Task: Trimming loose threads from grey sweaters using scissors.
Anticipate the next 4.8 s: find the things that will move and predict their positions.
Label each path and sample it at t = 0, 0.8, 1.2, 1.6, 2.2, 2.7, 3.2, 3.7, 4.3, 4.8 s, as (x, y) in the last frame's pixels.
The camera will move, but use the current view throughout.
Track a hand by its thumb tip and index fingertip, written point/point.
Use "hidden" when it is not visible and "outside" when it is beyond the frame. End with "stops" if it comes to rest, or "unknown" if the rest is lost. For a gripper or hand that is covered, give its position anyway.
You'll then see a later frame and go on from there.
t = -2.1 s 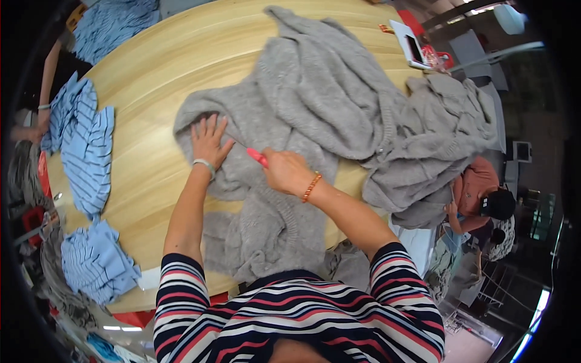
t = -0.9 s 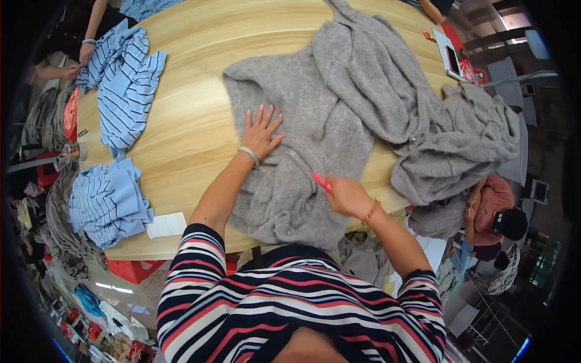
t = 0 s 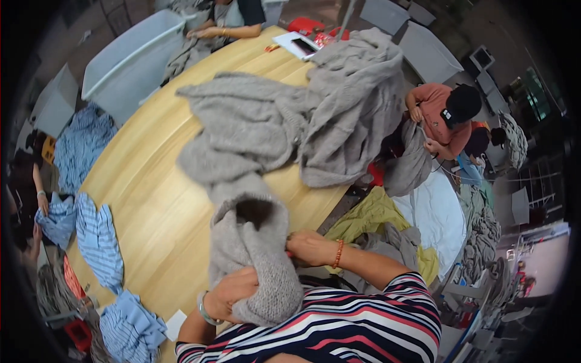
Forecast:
red air blow gun with metal nozzle: (290, 247) (415, 53) (417, 80) (416, 55) (377, 46) (401, 40) (415, 79) (320, 171) (310, 190) (294, 195)
grey knit sweater: (247, 236) (359, 89) (352, 107) stops
grey knit sweater: (250, 118) (250, 118) (241, 135) (232, 135) (226, 162) (223, 154) (219, 155) (213, 184) (215, 185) (217, 190)
left hand: (262, 315)/(270, 295) (328, 155)/(325, 133) (277, 186)/(269, 165) (248, 195)/(243, 180) (223, 231)/(217, 222) (254, 195)/(242, 180) (217, 207)/(212, 205) (233, 226)/(217, 218) (252, 197)/(244, 195) (226, 216)/(216, 209)
right hand: (297, 256)/(289, 248) (405, 28)/(405, 28) (401, 59)/(403, 67) (408, 54)/(409, 58) (370, 49)/(371, 51) (408, 45)/(409, 48) (413, 89)/(408, 85) (330, 177)/(316, 164) (316, 195)/(307, 184) (302, 198)/(290, 187)

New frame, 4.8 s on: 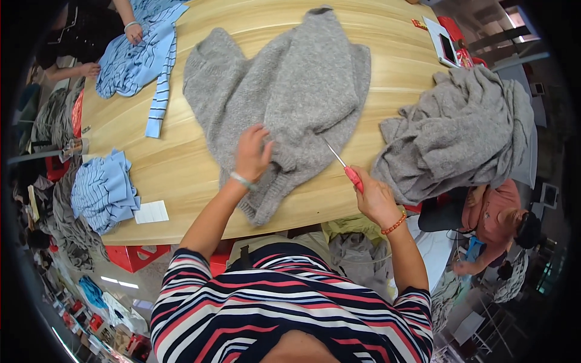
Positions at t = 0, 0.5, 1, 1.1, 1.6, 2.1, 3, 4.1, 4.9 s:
red air blow gun with metal nozzle: (353, 178) (308, 136) (320, 183) (320, 176) (315, 149) (321, 179) (310, 203) (365, 163) (348, 166)
grey knit sweater: (280, 109) (280, 109) (280, 109) (280, 109) (280, 109) (280, 109) (271, 113) (293, 109) (293, 109)
left hand: (272, 144)/(267, 131) (296, 149)/(296, 125) (297, 134)/(296, 113) (291, 137)/(290, 115) unknown
right hand: (357, 186)/(355, 168) (311, 146)/(317, 140) (321, 192)/(324, 180) (320, 188)/(323, 173) (316, 162)/(319, 149) (319, 189)/(318, 167) (298, 229)/(286, 190) (364, 169)/(364, 157) (349, 175)/(348, 164)

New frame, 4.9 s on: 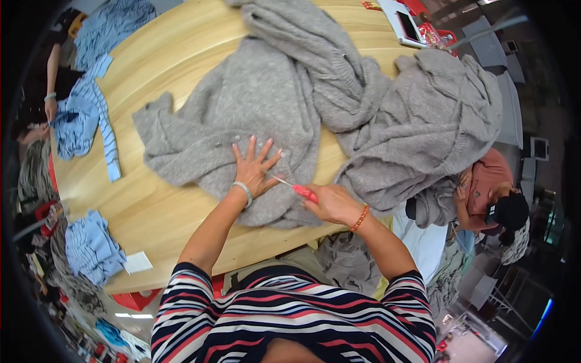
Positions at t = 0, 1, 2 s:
red air blow gun with metal nozzle: (305, 193) (366, 217) (286, 224)
grey knit sweater: (318, 59) (310, 97) (263, 120)
left hand: (281, 177)/(279, 152) (233, 190)/(239, 183) (195, 171)/(188, 161)
right hand: (307, 204)/(305, 190) (361, 223)/(361, 204) (288, 230)/(282, 211)

